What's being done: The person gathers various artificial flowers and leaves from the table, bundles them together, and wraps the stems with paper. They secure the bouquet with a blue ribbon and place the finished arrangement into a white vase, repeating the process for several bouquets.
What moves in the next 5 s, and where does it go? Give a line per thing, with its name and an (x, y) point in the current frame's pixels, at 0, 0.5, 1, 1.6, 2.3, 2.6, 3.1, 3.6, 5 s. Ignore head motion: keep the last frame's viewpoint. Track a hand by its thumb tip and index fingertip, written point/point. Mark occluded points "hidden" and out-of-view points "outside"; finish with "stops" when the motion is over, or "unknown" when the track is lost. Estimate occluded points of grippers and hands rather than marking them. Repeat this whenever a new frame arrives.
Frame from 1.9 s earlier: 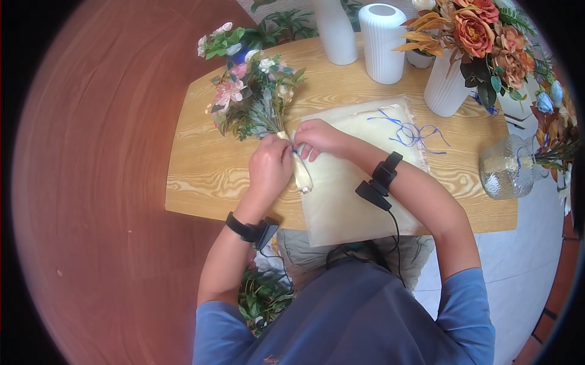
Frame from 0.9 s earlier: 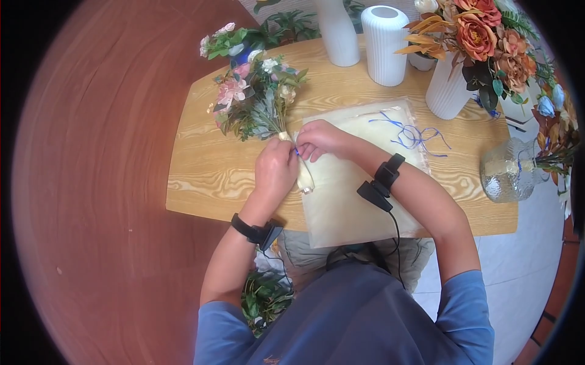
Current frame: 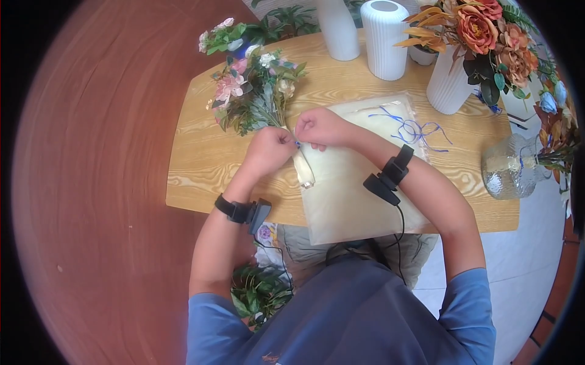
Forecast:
pink and cream flower bouquet: (261, 101) (260, 100) (261, 100) (254, 104) (252, 104) (231, 97) (187, 82) (180, 84) (114, 106)
white ribbed vase: (386, 41) (386, 41) (386, 41) (386, 41) (386, 41) (386, 41) (386, 41) (385, 41) (242, 103)
blue ribbon: (298, 144) (295, 143) (292, 146) (288, 147) (287, 147) (280, 145) (262, 142) (245, 135) (168, 129)
left hand: (293, 145)/(290, 146) (293, 145)/(290, 147) (269, 153)/(266, 158) (264, 144)/(265, 150) (278, 141)/(282, 142) (273, 140)/(277, 135) (257, 127)/(259, 113) (238, 118)/(237, 106) (156, 116)/(158, 106)
right hand: (299, 136)/(301, 136) (302, 150)/(304, 150) (305, 144)/(310, 144) (301, 140)/(309, 142) (291, 157)/(302, 154) (282, 155)/(297, 150) (265, 151)/(268, 134) (371, 37)/(382, 8) (209, 103)/(222, 92)

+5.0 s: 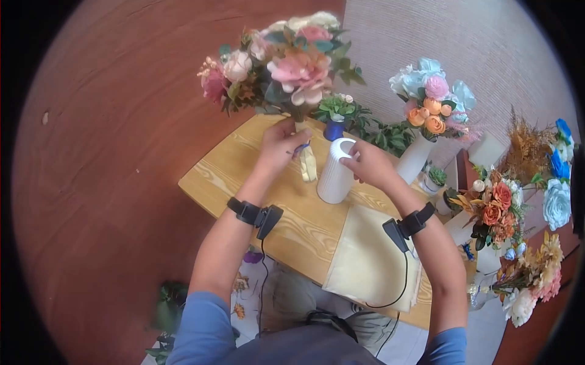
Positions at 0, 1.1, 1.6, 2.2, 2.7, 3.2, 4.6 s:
pink and cream flower bouquet: (281, 80) (322, 57) (332, 87) (335, 129) (334, 132) (332, 116) (339, 107)
white ribbed vase: (337, 172) (336, 172) (335, 173) (332, 185) (331, 187) (335, 173) (341, 160)
blue ribbon: (303, 146) (341, 120) (336, 151) hidden hidden hidden hidden
left hand: (310, 131)/(308, 123) (347, 105)/(347, 102) (340, 139)/(344, 130) (332, 155)/(331, 141) (334, 166)/(333, 151) (337, 165)/(334, 155) (333, 208)/(329, 202)
right hand: (345, 161)/(353, 161) (348, 170)/(360, 153) (348, 168)/(359, 151) (348, 172)/(349, 153) (342, 179)/(348, 161) (348, 167)/(351, 151) (389, 269)/(399, 238)

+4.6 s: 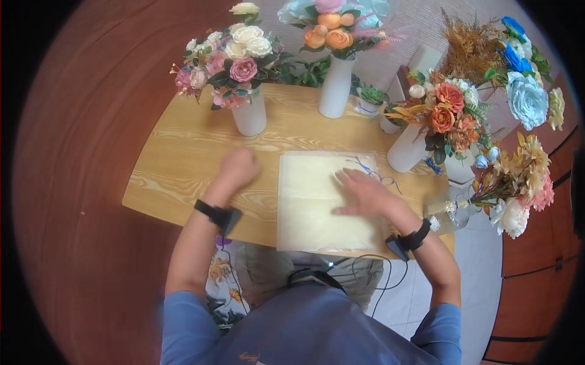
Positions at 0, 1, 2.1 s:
left hand: (257, 165)/(253, 160) (237, 228)/(237, 224) (246, 307)/(240, 308)
right hand: (340, 211)/(340, 173) (342, 199)/(348, 165) (341, 198)/(348, 165)

